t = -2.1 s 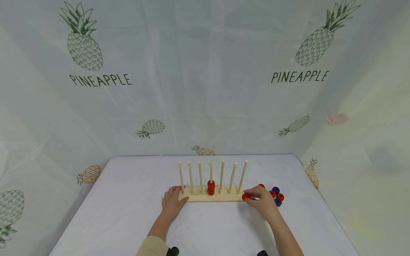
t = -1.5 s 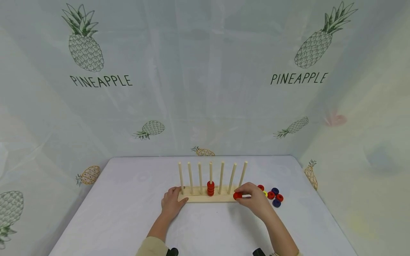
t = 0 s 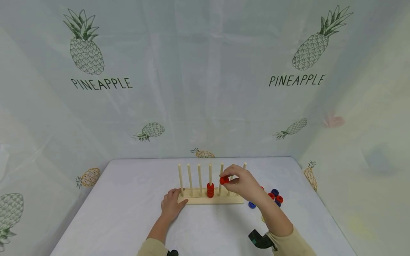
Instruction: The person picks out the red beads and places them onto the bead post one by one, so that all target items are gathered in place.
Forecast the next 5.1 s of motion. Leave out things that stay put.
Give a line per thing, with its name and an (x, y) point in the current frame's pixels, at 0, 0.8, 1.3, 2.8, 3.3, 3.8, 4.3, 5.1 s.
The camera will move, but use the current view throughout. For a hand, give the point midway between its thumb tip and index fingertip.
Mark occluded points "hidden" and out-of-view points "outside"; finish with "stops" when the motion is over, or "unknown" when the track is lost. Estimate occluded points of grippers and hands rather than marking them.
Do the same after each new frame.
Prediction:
red bead: (224, 181) (220, 169) (217, 164) (212, 161) (211, 162) (210, 169) (211, 182) (211, 182)
right hand: (224, 184) (219, 172) (217, 165) (212, 163) (211, 164) (211, 166) (211, 165) (219, 171)

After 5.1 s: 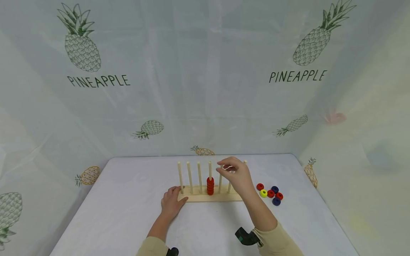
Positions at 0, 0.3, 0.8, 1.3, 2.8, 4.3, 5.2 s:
right hand: (219, 169) (224, 172) (232, 176) (238, 182) (257, 191) (262, 189) (262, 189)

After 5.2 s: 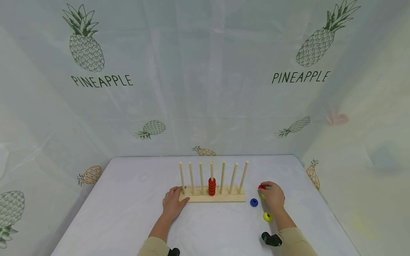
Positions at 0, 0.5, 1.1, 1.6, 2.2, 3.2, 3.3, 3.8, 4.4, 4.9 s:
red bead: (262, 188) (262, 188) (258, 188) (252, 192) (245, 193) (232, 191) (231, 190) (225, 189) (219, 184) (218, 174)
right hand: (264, 190) (264, 190) (260, 192) (254, 195) (245, 196) (231, 194) (230, 193) (224, 192) (218, 187) (217, 178)

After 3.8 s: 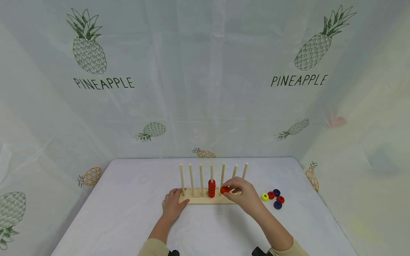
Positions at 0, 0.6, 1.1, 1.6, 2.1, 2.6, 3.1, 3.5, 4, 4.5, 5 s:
red bead: (225, 190) (219, 185) (218, 176) (217, 168) (216, 164) (215, 163) (213, 162) (213, 163) stops
right hand: (223, 194) (218, 188) (217, 179) (216, 170) (214, 166) (213, 164) (211, 164) (214, 166) stops

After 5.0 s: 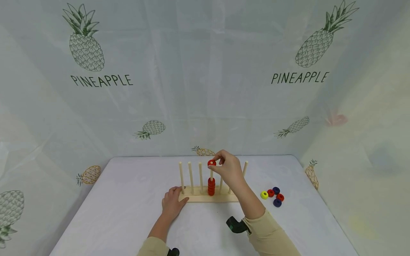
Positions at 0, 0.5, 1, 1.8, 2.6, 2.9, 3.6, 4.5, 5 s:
red bead: (211, 164) (211, 164) (212, 164) (211, 177) stops
right hand: (212, 166) (211, 165) (211, 165) (219, 163) (246, 166) (254, 168) (272, 174) (277, 187) (276, 193)

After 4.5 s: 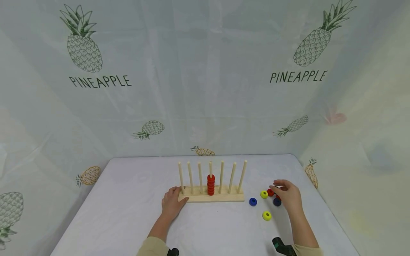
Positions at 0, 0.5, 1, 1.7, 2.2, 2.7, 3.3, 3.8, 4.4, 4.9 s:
red bead: (270, 193) (270, 193) (270, 193) (270, 193) (270, 191) (271, 192) (271, 191) (270, 189) (264, 185) (258, 182)
right hand: (276, 187) (276, 192) (274, 194) (275, 195) (275, 195) (274, 195) (274, 195) (274, 192) (267, 188) (261, 185)

